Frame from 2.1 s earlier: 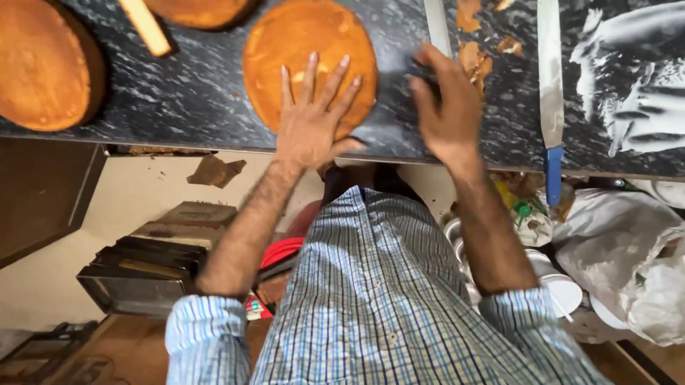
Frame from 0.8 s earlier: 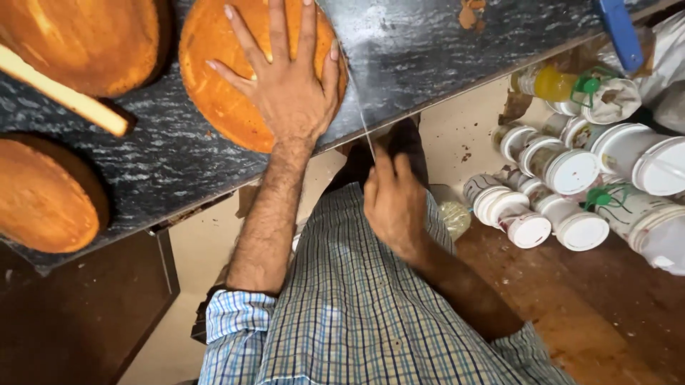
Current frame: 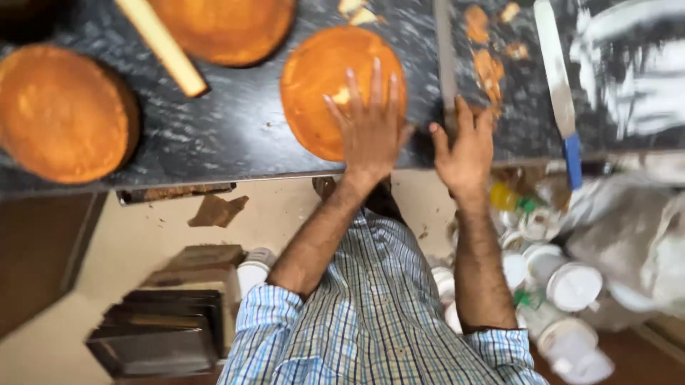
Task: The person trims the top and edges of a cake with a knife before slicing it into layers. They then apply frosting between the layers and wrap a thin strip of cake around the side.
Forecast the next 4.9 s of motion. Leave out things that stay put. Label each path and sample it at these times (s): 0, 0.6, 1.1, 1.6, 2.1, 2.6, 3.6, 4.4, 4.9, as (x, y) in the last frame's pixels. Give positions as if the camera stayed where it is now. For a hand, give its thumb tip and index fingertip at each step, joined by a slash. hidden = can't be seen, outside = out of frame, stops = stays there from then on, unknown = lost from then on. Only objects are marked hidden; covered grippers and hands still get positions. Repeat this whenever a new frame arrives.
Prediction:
round golden sponge cake: (344, 94) (316, 65) (341, 79) (309, 97) (315, 152) (315, 152) (315, 152) (315, 152) hidden
long serrated knife with dark handle: (446, 62) outside outside outside outside outside hidden hidden hidden
left hand: (411, 120)/(386, 72) (275, 107)/(231, 101) (290, 117)/(242, 115) (278, 136)/(241, 127) (215, 182)/(184, 148) (79, 222)/(73, 188) outside outside outside
right hand: (436, 128)/(458, 99) (378, 39)/outside (407, 61)/(421, 32) (283, 133)/(280, 70) (263, 190)/(255, 135) (202, 189)/(209, 128) (31, 83)/(68, 38) outside unknown

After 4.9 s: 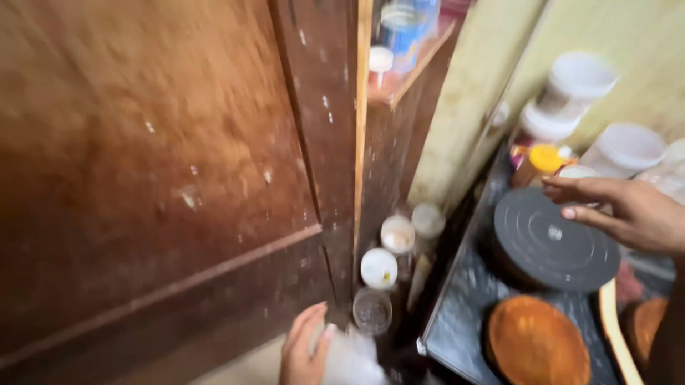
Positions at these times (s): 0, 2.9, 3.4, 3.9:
right hand: (563, 212)/(548, 180) outside outside outside

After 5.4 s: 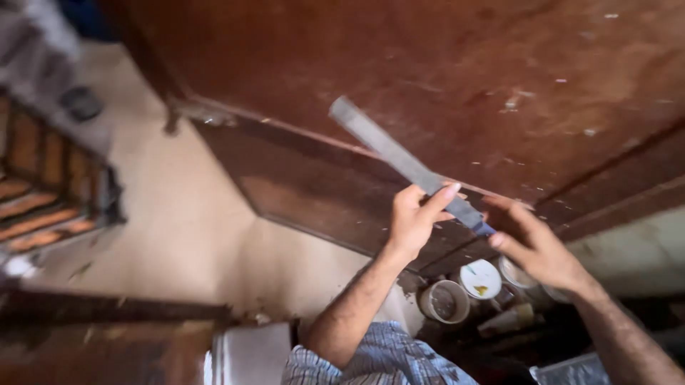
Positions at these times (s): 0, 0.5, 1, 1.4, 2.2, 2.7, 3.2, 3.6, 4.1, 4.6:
long gray knife with dark blue handle: (407, 166) (371, 206) (527, 87) (258, 68) hidden hidden hidden hidden hidden hidden
left hand: (451, 191)/(455, 188) (257, 159)/(260, 154) (367, 199)/(361, 194) (363, 181)/(368, 180) (307, 209)/(323, 197) (410, 345)/(404, 320) outside outside outside outside
right hand: (491, 231)/(486, 211) (439, 248)/(433, 235) (546, 206)/(521, 195) (325, 147)/(320, 148) (317, 241)/(316, 212) outside/(532, 345) outside outside outside outside

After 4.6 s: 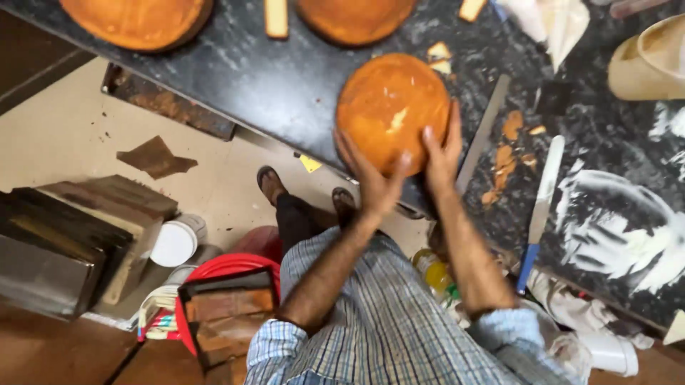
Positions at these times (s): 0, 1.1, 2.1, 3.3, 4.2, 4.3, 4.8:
round golden sponge cake: (393, 114) (427, 109) (430, 99) (434, 122) (414, 135) (411, 132) (406, 125)
long serrated knife with dark handle: (479, 144) (507, 137) (464, 94) (450, 131) (436, 151) (433, 150) (423, 138)
left hand: (396, 155)/(335, 129) (469, 129)/(469, 81) (469, 103)/(446, 59) (441, 129)/(427, 98) (430, 129)/(420, 100) (428, 127)/(418, 99) (395, 136)/(386, 113)
right hand: (432, 132)/(453, 107) (468, 224)/(500, 191) (485, 177)/(495, 153) (478, 198)/(462, 210) (463, 222)/(454, 233) (460, 220)/(453, 234) (450, 201)/(445, 217)

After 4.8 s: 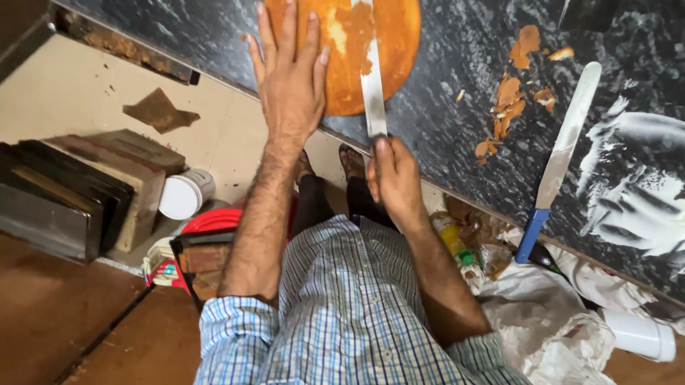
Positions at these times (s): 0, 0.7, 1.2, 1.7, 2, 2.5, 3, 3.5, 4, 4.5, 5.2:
round golden sponge cake: (342, 41) (346, 34) (323, 36) (335, 47) (365, 57) (322, 61) (290, 47) (175, 6) outside stops
round golden sponge cake: outside outside outside outside outside outside outside outside outside (413, 89) (491, 159)
long serrated knife with dark handle: (369, 64) (454, 99) (475, 70) (476, 103) (476, 103) (476, 103) (476, 103) (476, 103) (476, 103) (492, 171) (510, 177)
left hand: (321, 53)/(311, 17) (370, 48)/outside (401, 154)/(419, 112) (291, 69)/(229, 51) (305, 65)/(247, 37) (248, 68)/(202, 36) outside outside outside (316, 78)/(331, 25) (427, 135)/(427, 85)
right hand: (383, 151)/(376, 170) (431, 179)/(408, 182) (435, 168)/(464, 149) (397, 75)/(428, 41) (412, 67)/(452, 33) (282, 60)/outside (312, 60)/(336, 53) (176, 25)/(226, 5) (274, 43)/(316, 23) (430, 238)/(448, 228) (463, 252)/(472, 236)

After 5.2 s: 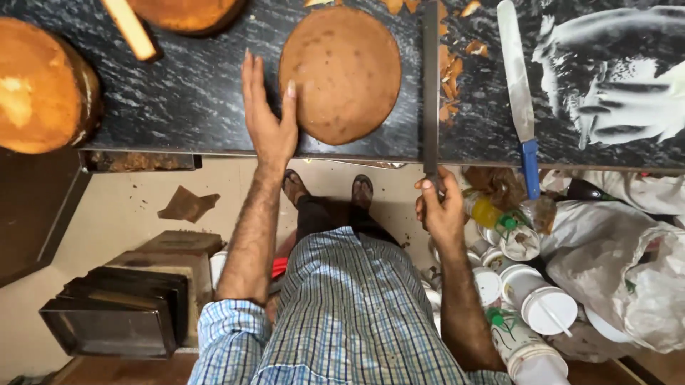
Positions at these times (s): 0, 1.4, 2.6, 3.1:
round golden sponge cake: (339, 75) (317, 77) (327, 71) (347, 82)
long serrated knife with dark handle: (430, 94) (345, 108) (313, 121) (421, 122)
left hand: (313, 92)/(282, 55) (293, 65)/(283, 52) (284, 61)/(274, 39) (330, 78)/(309, 39)
right hand: (426, 180)/(432, 164) (362, 165)/(356, 174) (343, 195)/(333, 199) (424, 206)/(403, 203)

